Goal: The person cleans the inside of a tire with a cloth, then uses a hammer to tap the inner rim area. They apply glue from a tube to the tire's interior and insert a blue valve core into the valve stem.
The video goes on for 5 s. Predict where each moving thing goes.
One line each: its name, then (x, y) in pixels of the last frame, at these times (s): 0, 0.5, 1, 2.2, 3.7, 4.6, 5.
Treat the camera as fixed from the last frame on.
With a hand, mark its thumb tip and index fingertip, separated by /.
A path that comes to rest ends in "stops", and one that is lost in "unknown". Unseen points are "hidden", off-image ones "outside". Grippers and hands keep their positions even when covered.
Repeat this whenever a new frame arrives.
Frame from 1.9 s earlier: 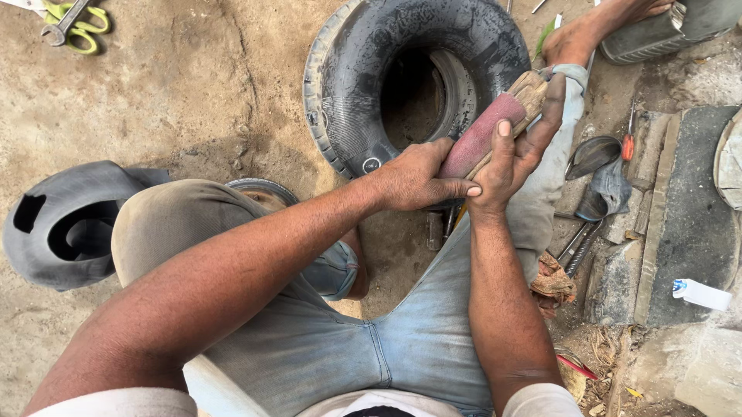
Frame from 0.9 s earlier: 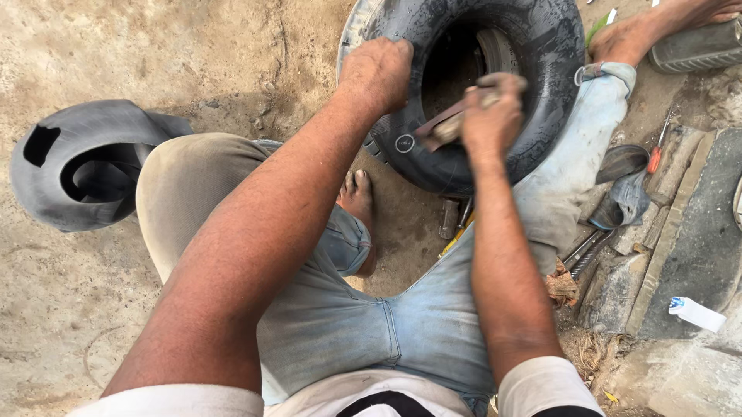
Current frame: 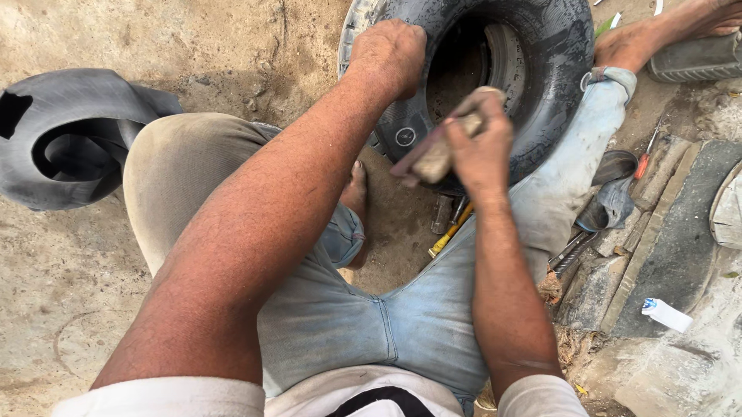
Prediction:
wooden block with red sandpaper: (443, 144) (405, 138) (386, 153) (421, 135) (444, 146) (413, 147) (419, 142)
right hand: (450, 119)/(459, 109) (414, 122)/(423, 110) (401, 129)/(408, 117) (434, 114)/(443, 107) (450, 125)/(458, 118) (423, 126)/(429, 117) (429, 122)/(435, 115)

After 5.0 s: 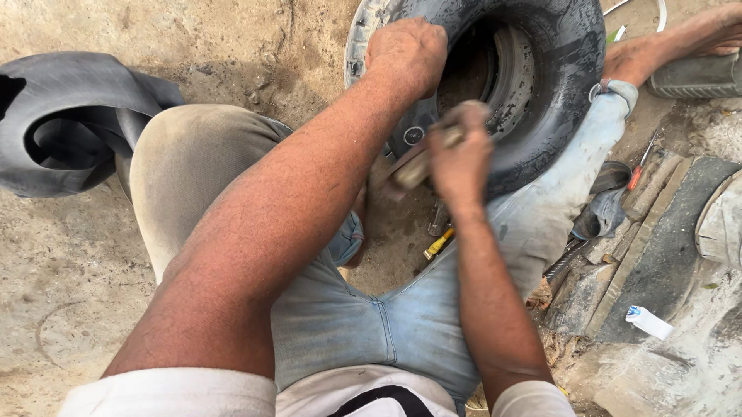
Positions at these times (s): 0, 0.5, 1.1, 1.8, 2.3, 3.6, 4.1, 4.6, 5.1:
wooden block with red sandpaper: (427, 151) (407, 157) (483, 119) (447, 130) (492, 117) (462, 139) (402, 155) (446, 123) (490, 113)
right hand: (438, 131)/(445, 126) (428, 133)/(434, 124) (497, 90)/(504, 86) (465, 98)/(468, 95) (507, 91)/(514, 89) (482, 111)/(490, 109) (419, 127)/(435, 112) (466, 91)/(471, 90) (503, 82)/(512, 81)

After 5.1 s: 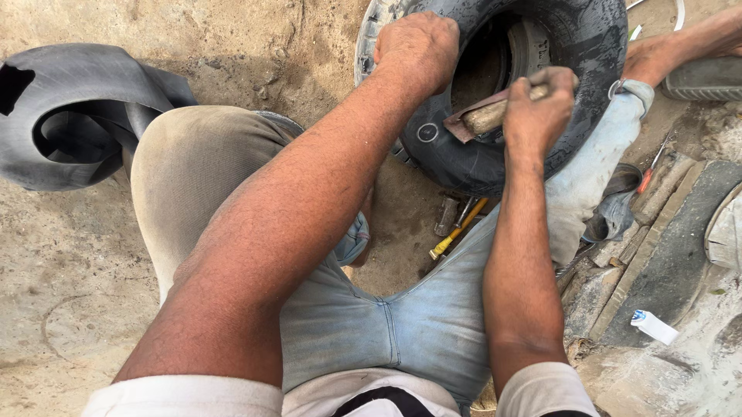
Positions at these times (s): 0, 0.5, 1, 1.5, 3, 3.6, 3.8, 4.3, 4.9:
wooden block with red sandpaper: (496, 112) (456, 142) (418, 155) (463, 129) (432, 146) (507, 108) (435, 124) (484, 102) (424, 154)
right hand: (511, 81)/(521, 80) (469, 116)/(480, 111) (434, 131)/(443, 124) (481, 98)/(485, 97) (440, 123)/(454, 108) (533, 74)/(545, 74) (451, 101)/(460, 95) (513, 63)/(524, 65) (442, 125)/(451, 117)

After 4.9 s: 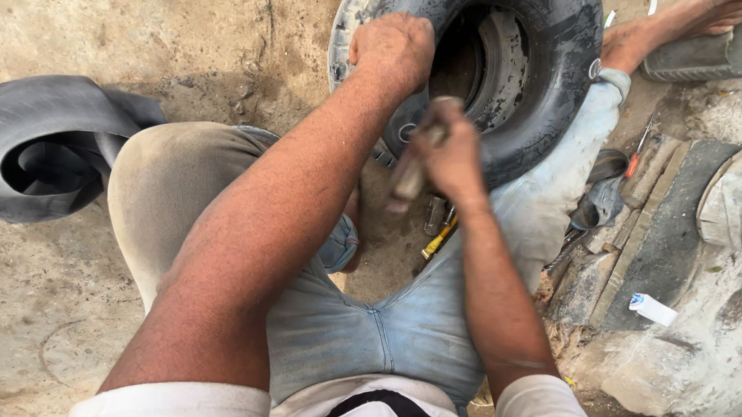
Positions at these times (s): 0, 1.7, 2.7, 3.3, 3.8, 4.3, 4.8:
wooden block with red sandpaper: (417, 160) (466, 206) hidden hidden hidden hidden hidden
red and yellow glue tube: hidden hidden (509, 196) (516, 166) (492, 191) (487, 170) (476, 124)
left hand: (406, 81)/(403, 58) (373, 140)/(363, 99) (483, 216)/(528, 172) (485, 186)/(498, 161) (490, 174)/(503, 160) (477, 38)/outside (469, 41)/(482, 13)
right hand: (427, 133)/(435, 124) (450, 328)/(448, 326) (538, 197)/(527, 192) (560, 183)/(569, 174) (510, 174)/(492, 169) (490, 167)/(478, 158) (474, 114)/(462, 110)

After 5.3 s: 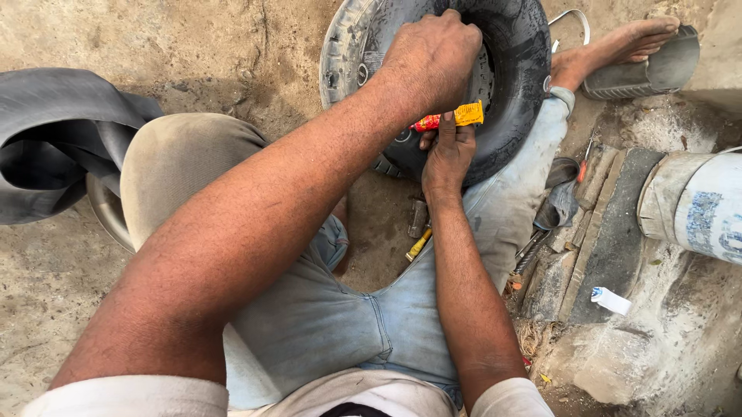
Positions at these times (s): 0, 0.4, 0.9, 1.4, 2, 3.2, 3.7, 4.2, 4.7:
red and yellow glue tube: (449, 118) (447, 120) (488, 97) (467, 32) (475, 45) (476, 59) (478, 54) hidden hidden
left hand: (448, 79)/(453, 50) (443, 87)/(448, 67) (462, 95)/(459, 78) (465, 42)/(456, 27) (469, 50)/(462, 28) (468, 60)/(466, 44) (467, 56)/(472, 32) (462, 52)/(474, 28) (462, 53)/(466, 38)
right hand: (451, 113)/(442, 116) (444, 115)/(446, 120) (478, 110)/(462, 108) (406, 137)/(435, 94) (404, 133)/(434, 98) (406, 142)/(423, 121) (406, 142)/(423, 123) (398, 141)/(415, 119) (404, 131)/(418, 120)

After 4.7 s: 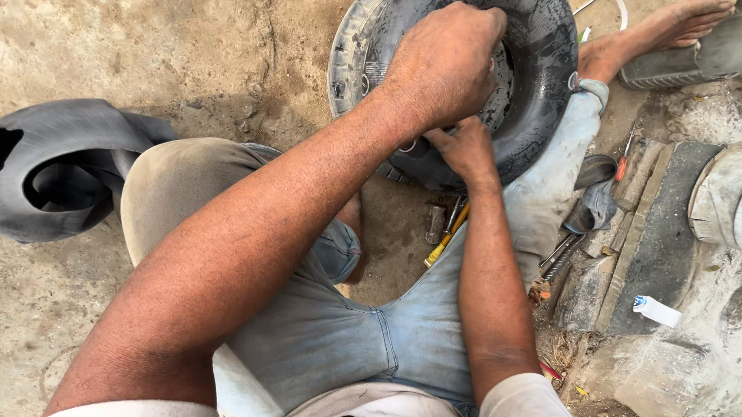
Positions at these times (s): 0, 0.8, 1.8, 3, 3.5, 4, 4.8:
inflated black inner tube: (475, 81) (477, 96) (462, 96) (462, 96) (462, 96) (462, 96) (464, 75)
red and yellow glue tube: hidden (471, 106) (455, 123) (460, 162) (581, 367) hidden hidden
thin dark metal blade: hidden hidden hidden (636, 302) (636, 302) (619, 283) (593, 254)
left hand: (473, 64)/(476, 48) (507, 77)/(484, 54) (452, 142)/(442, 124) (456, 179)/(486, 118) (390, 72)/(369, 55) (402, 96)/(400, 72) (445, 194)/(487, 135)
right hand: (418, 140)/(433, 127) (425, 154)/(435, 130) (468, 129)/(472, 117) (486, 151)/(490, 148) (597, 369)/(597, 377) (493, 207)/(500, 205) (578, 252)/(586, 247)

